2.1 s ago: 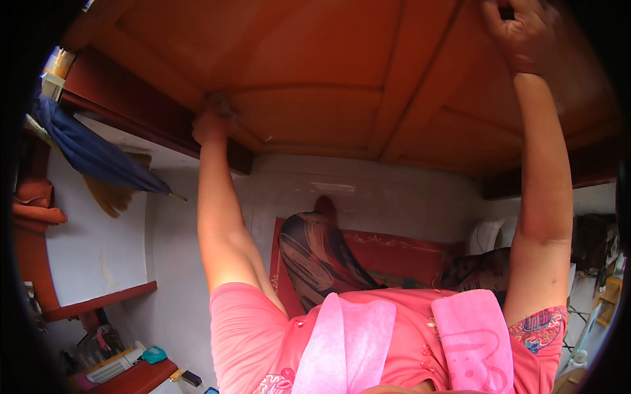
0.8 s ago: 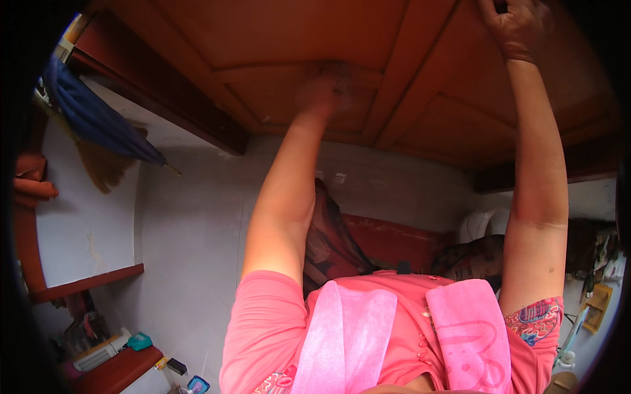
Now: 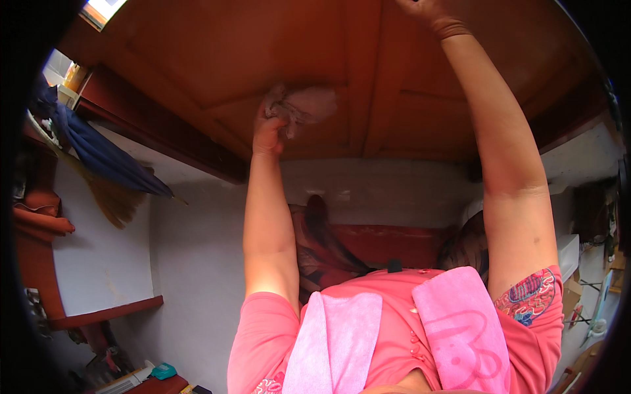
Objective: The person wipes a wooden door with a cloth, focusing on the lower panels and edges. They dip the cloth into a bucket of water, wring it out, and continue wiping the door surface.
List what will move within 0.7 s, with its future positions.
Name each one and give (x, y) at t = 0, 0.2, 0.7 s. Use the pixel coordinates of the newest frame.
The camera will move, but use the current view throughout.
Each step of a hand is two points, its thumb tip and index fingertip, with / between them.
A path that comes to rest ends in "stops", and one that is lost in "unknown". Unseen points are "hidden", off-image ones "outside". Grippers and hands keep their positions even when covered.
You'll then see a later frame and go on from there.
gray cleaning cloth: (298, 105) (317, 121) (326, 123)
left hand: (285, 117)/(278, 87) (287, 132)/(295, 99) (292, 136)/(315, 106)

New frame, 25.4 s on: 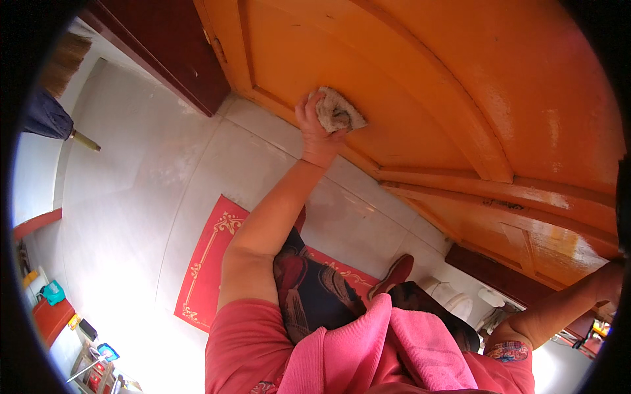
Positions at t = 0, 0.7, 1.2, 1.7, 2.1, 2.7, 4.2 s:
gray cleaning cloth: (337, 110) (203, 60) (209, 81) (182, 97) (222, 156) (280, 357) hidden
left hand: (340, 124)/(320, 94) (205, 67)/(182, 71) (193, 77)/(198, 78) (161, 96)/(177, 76) (161, 181)/(194, 120) (236, 383)/(311, 271) (129, 134)/(138, 110)

